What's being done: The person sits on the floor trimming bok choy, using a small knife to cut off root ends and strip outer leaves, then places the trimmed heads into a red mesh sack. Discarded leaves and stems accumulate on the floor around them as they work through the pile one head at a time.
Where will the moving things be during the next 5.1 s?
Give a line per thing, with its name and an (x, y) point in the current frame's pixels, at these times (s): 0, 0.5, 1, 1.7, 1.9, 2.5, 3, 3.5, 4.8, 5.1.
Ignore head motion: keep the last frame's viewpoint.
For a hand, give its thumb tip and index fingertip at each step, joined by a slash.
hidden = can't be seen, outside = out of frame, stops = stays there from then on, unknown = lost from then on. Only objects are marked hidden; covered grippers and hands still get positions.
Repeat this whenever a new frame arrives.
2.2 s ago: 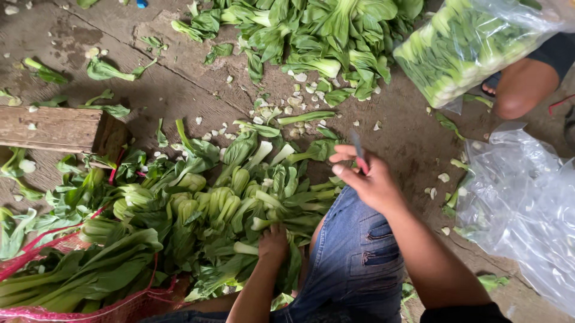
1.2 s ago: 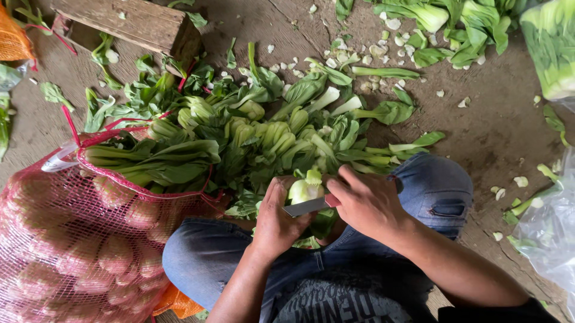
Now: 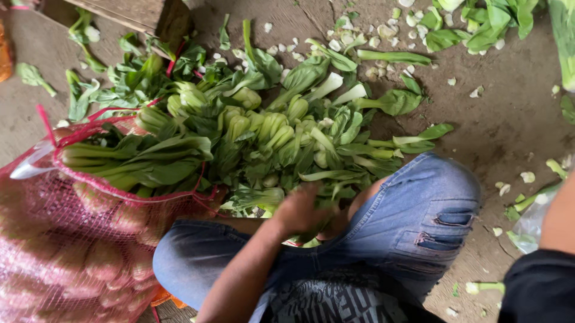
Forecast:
small red-handled knife: hidden (423, 120) (412, 123) (312, 207) (312, 210) (428, 135) (554, 51) (389, 135) hidden hidden
bok choy head: hidden (316, 154) (330, 162) (305, 210) (304, 215) (303, 200) hidden hidden hidden hidden
bok choy head: hidden hidden hidden hidden hidden hidden hidden (273, 133) (253, 168) (238, 157)
left hand: (330, 205)/(315, 179) (329, 173)/(314, 155) (329, 180)/(313, 148) (293, 219)/(295, 190) (293, 221)/(296, 195) (285, 204)/(286, 191) (328, 223)/(322, 195) (282, 123)/(270, 106) (257, 163)/(259, 155) (256, 165)/(231, 150)
right hand: outside (397, 125)/(401, 112) (390, 122)/(394, 111) (333, 197)/(325, 183) (331, 200)/(324, 188) (327, 193)/(318, 164) outside (363, 134)/(363, 119) unknown

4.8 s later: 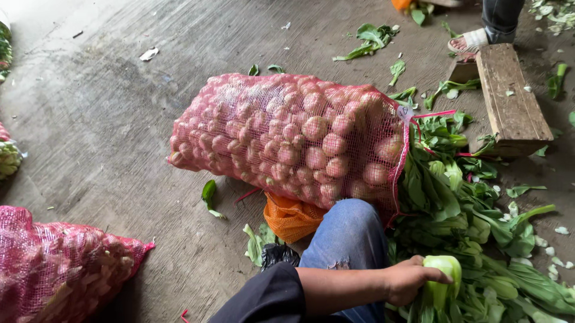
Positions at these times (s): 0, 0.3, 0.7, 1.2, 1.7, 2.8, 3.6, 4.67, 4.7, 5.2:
bok choy head: (441, 276) (452, 262) (458, 286) outside outside outside outside hidden hidden hidden
bok choy head: hidden hidden hidden hidden hidden hidden hidden (491, 300) (495, 301) outside
left hand: (450, 280)/(454, 279) (456, 283)/(447, 249) (453, 314)/(455, 264) outside/(457, 300) outside/(453, 309) outside outside (489, 316)/(501, 287) (493, 316)/(507, 288) outside/(542, 321)

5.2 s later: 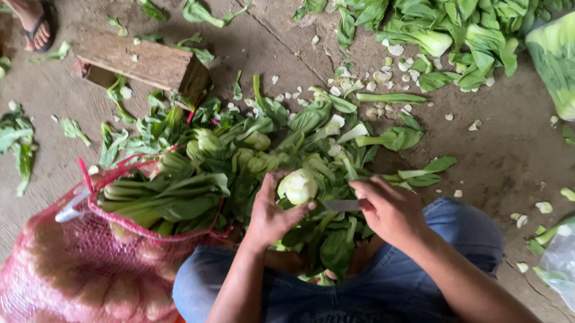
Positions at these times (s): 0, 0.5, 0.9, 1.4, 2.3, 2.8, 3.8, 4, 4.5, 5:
small red-handled knife: (345, 205) (322, 229) hidden hidden (403, 167) (374, 165) (313, 220) (469, 118) (408, 144) (377, 155)
bok choy head: (299, 188) (314, 218) (311, 227) (352, 224) hidden hidden hidden hidden hidden hidden
small bok choy head: hidden hidden hidden hidden (268, 199) (263, 195) (325, 224) (405, 51) hidden hidden
left hand: (313, 205)/(295, 169) (325, 241)/(310, 207) (324, 245)/(305, 209) (330, 239)/(319, 221) (285, 209)/(261, 208) (274, 208)/(239, 197) (314, 242)/(286, 193) (254, 203)/(242, 192) (303, 188)/(304, 179) (285, 161)/(281, 149)
right hand: (360, 197)/(353, 183) (343, 222)/(345, 217) (365, 202)/(363, 199) (352, 222)/(349, 200) (383, 167)/(384, 155) (367, 171)/(370, 161) (337, 227)/(325, 195) (412, 89)/(418, 60) (389, 150)/(390, 140) (368, 157)/(371, 148)

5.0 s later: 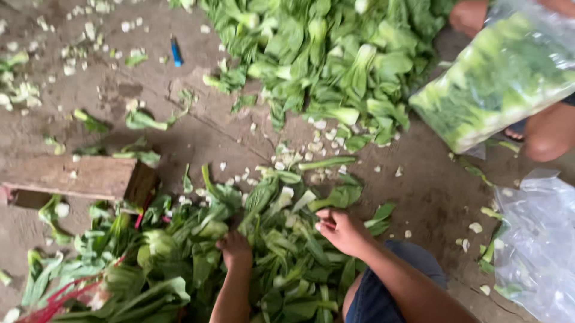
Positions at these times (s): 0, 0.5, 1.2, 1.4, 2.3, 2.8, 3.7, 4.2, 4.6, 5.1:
small red-handled knife: (326, 222) (317, 218) (288, 307) (274, 312) (298, 283) (321, 261) (353, 231) (333, 244) (314, 258) (295, 306)
bok choy head: (225, 230) (233, 244) (258, 303) (262, 307) (292, 310) (309, 278) hidden hidden hidden hidden
bok choy head: hidden hidden hidden hidden hidden hidden (219, 251) (230, 272) (256, 282) (279, 287)
left hand: (245, 244)/(238, 232) (244, 261)/(227, 243) (277, 313)/(244, 288) (283, 322)/(251, 296) (285, 319)/(277, 295) outside/(285, 296) (233, 255)/(208, 241) (245, 278)/(224, 265) (270, 288)/(254, 268) (300, 309)/(259, 277)
right hand: (319, 225)/(320, 216) (314, 226)/(316, 216) (303, 295)/(293, 283) (291, 300)/(290, 292) (301, 313)/(279, 280) (322, 266)/(313, 247) (344, 238)/(341, 230) (333, 261)/(342, 233) (323, 267)/(312, 250) (313, 300)/(303, 289)

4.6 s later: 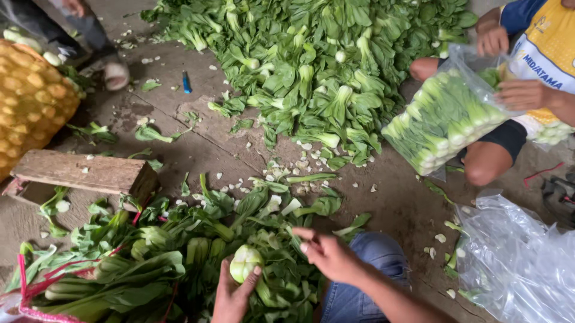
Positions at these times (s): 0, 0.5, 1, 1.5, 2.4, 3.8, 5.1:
small red-handled knife: (298, 240) (281, 273) (282, 274) (298, 271) (311, 255) hidden (298, 251)
bok choy head: (246, 266) (268, 259) (271, 269) (266, 266) (261, 275) hidden hidden
bok choy head: (218, 249) (218, 249) (218, 249) (218, 249) (218, 249) (211, 262) (235, 260)
left hand: (259, 270)/(245, 255) (285, 278)/(251, 250) (286, 287)/(257, 256) (275, 264)/(261, 250) (268, 273)/(256, 258) (213, 269)/(209, 268) (246, 272)/(220, 252)
right hand: (306, 248)/(297, 233) (296, 268)/(289, 258) (295, 266)/(290, 259) (287, 281)/(280, 241) (305, 286)/(300, 267) unknown

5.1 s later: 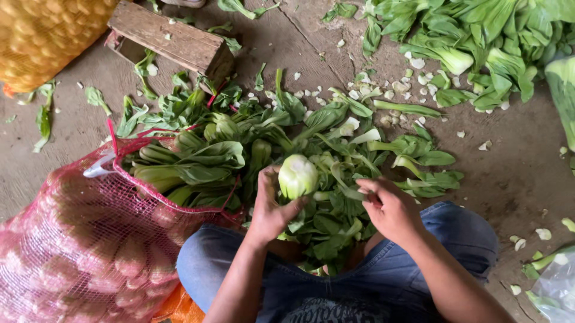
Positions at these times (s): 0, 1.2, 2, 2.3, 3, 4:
small red-handled knife: (368, 196) (361, 223) (366, 198) outside (393, 188) (332, 224)
bok choy head: (297, 177) (322, 210) (360, 209) outside hidden hidden
large bok choy head: (175, 175) (175, 175) (175, 175) (194, 166) (237, 180) (336, 226)
left hand: (306, 197)/(285, 168) (326, 234)/(305, 199) (199, 165)/(189, 148) (188, 175)/(176, 156) (236, 182)/(197, 136) (340, 228)/(311, 193)
right hand: (364, 195)/(361, 181) (342, 225)/(342, 194) (358, 203)/(363, 178) outside (388, 195)/(393, 178) (349, 224)/(356, 220)

